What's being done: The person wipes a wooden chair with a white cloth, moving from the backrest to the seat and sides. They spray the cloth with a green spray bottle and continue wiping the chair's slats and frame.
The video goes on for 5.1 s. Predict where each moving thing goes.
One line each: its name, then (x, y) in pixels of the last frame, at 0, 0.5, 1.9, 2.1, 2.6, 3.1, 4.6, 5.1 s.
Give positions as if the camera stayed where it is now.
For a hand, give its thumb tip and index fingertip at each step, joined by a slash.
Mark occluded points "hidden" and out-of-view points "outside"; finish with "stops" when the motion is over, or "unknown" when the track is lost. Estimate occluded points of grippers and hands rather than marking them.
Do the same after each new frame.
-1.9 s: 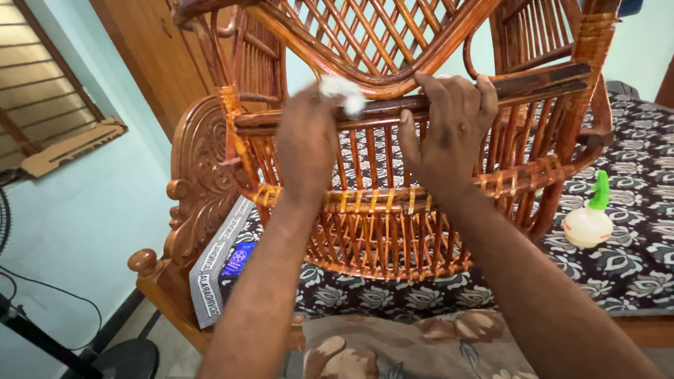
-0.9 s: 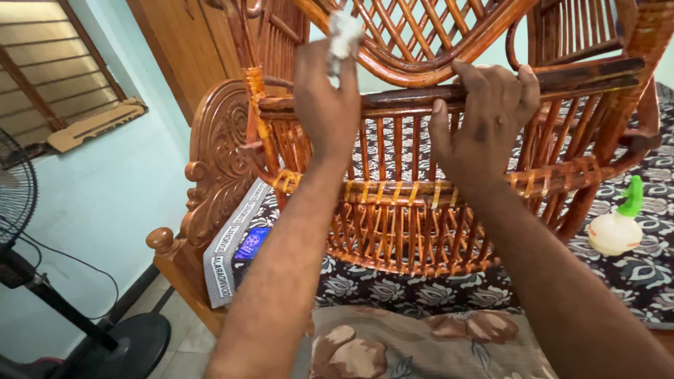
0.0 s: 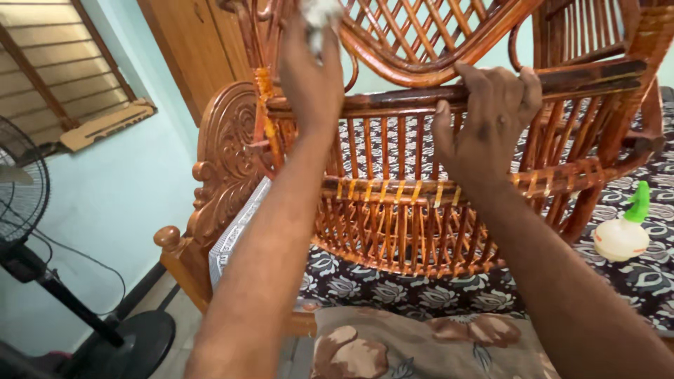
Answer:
white cloth: (320, 15) (303, 79) (292, 86) (389, 100) (365, 96) (414, 105) (640, 85) (596, 148)
left hand: (328, 32)/(317, 21) (324, 105)/(320, 89) (302, 104)/(300, 92) (376, 115)/(378, 107) (365, 116)/(356, 103) (435, 120)/(396, 61) (382, 97)/(359, 65) (384, 99)/(362, 65)
right hand: (448, 106)/(460, 74) (445, 108)/(460, 77) (447, 109)/(460, 77) (446, 108)/(463, 77) (445, 108)/(458, 77) (439, 123)/(438, 105) (638, 91)/(646, 61) (594, 160)/(587, 147)

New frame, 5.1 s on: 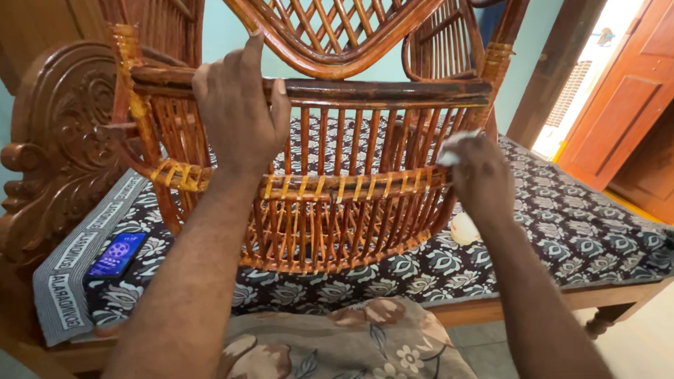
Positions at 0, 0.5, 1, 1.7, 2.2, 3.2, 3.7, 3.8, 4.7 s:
white cloth: (456, 147) (455, 147) (462, 135) (434, 120) (423, 121) (390, 115) (370, 126) (361, 160) (308, 163)
wooden cane chair: (321, 132) (320, 129) (319, 136) (315, 132) (315, 132) (314, 130) (317, 131) (316, 134) (305, 137)
left hand: (279, 82)/(252, 38) (277, 84)/(253, 36) (274, 84)/(249, 41) (270, 86)/(243, 39) (269, 87)/(242, 40) (268, 86)/(240, 41) (267, 84)/(238, 40) stops
right hand: (455, 158)/(450, 147) (458, 154)/(452, 144) (460, 148)/(455, 137) (431, 137)/(425, 130) (421, 137)/(417, 134) (394, 137)/(387, 127) (375, 141)/(368, 128) (370, 162)/(359, 152) (312, 163)/(308, 157)

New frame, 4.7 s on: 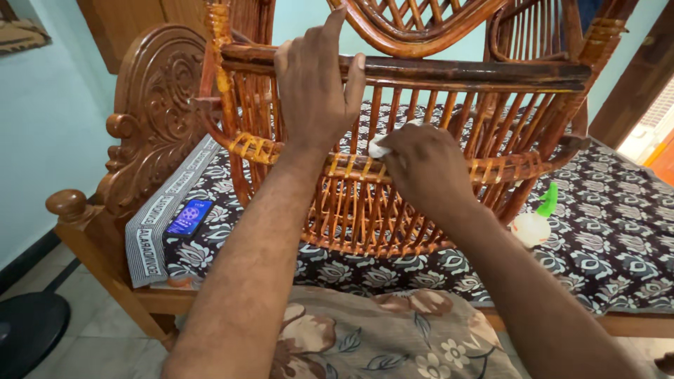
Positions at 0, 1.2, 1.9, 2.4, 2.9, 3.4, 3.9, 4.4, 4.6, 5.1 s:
white cloth: (384, 142) (380, 127) (328, 123) (293, 105) (266, 97) (263, 99) (276, 124) (261, 123) (218, 109) (255, 108)
left hand: (360, 56)/(338, 6) (368, 136)/(364, 103) (315, 135)/(315, 124) (278, 116)/(277, 108) (254, 107)/(256, 93) (248, 103)/(243, 93) (258, 140)/(262, 130) (256, 151)/(252, 135) (224, 133)/(217, 108) (277, 142)/(275, 123)
right hand: (389, 142)/(384, 136) (396, 141)/(391, 128) (401, 132)/(409, 136) (403, 133)/(410, 139) stops

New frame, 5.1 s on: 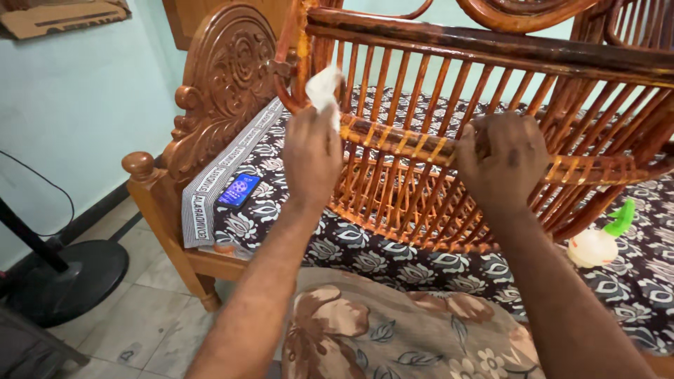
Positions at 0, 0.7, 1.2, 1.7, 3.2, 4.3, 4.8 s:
white cloth: (324, 91) (337, 90) (438, 143) (374, 125) (618, 141) (561, 114) (613, 81)
left hand: (341, 126)/(342, 107) (347, 116)/(347, 100) (366, 97)/(346, 85) (352, 100)/(347, 68) (401, 117)/(389, 110) (402, 115)/(393, 107) (405, 120)/(396, 111)
right hand: (473, 132)/(479, 139) (462, 134)/(480, 129) (448, 143)/(455, 136) (377, 134)/(383, 125) (617, 147)/(624, 144) (552, 124)/(564, 121) (630, 86)/(617, 85)

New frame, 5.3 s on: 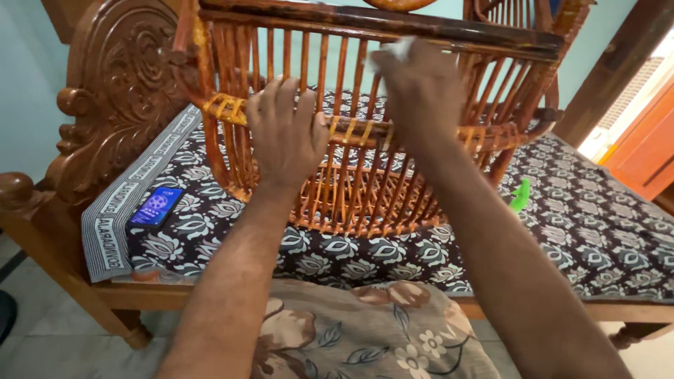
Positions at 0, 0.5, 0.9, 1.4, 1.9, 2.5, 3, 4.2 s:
white cloth: (395, 51) (464, 72) (531, 86) (566, 56) (569, 78) (531, 46) (446, 24) (458, 114)
left hand: (315, 115)/(308, 95) (315, 116)/(320, 77) (316, 115)/(322, 76) (318, 118)/(323, 76) (319, 120)/(325, 79) (315, 121)/(319, 80) (314, 115)/(319, 73) (308, 109)/(312, 68)
right hand: (390, 61)/(380, 59) (475, 80)/(466, 78) (543, 95)/(540, 91) (572, 73)/(567, 64) (574, 97)/(569, 83) (532, 73)/(525, 55) (447, 55)/(436, 41) (455, 139)/(449, 134)

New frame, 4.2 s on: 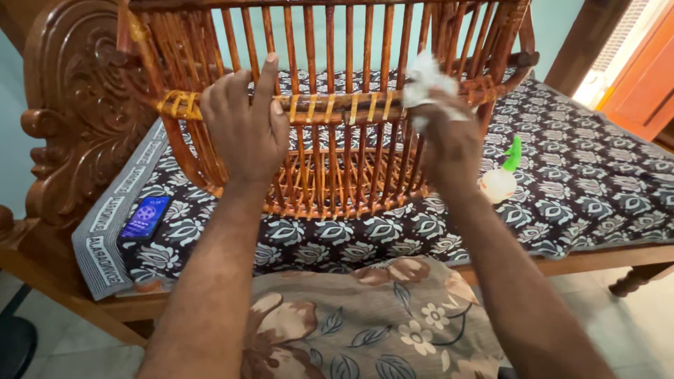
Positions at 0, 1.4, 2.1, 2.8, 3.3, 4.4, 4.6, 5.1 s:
white cloth: (430, 87) (456, 168) (449, 158) (454, 143) (444, 130) (435, 123) (438, 120) (432, 132)
wooden cane chair: (326, 84) (343, 100) (338, 102) (333, 99) (326, 103) (332, 96) (334, 97) (329, 91)
left hand: (272, 101)/(268, 56) (281, 106)/(281, 62) (278, 107)/(278, 65) (272, 108)/(271, 62) (276, 109)/(272, 66) (325, 166)/(326, 137) (325, 163)/(327, 134) (319, 172)/(321, 146)
right hand: (429, 114)/(423, 109) (459, 169)/(464, 165) (445, 170)/(450, 150) (472, 125)/(469, 123) (446, 131)/(452, 122) (435, 123)/(437, 114) (431, 136)/(430, 128) (431, 145)/(433, 140)

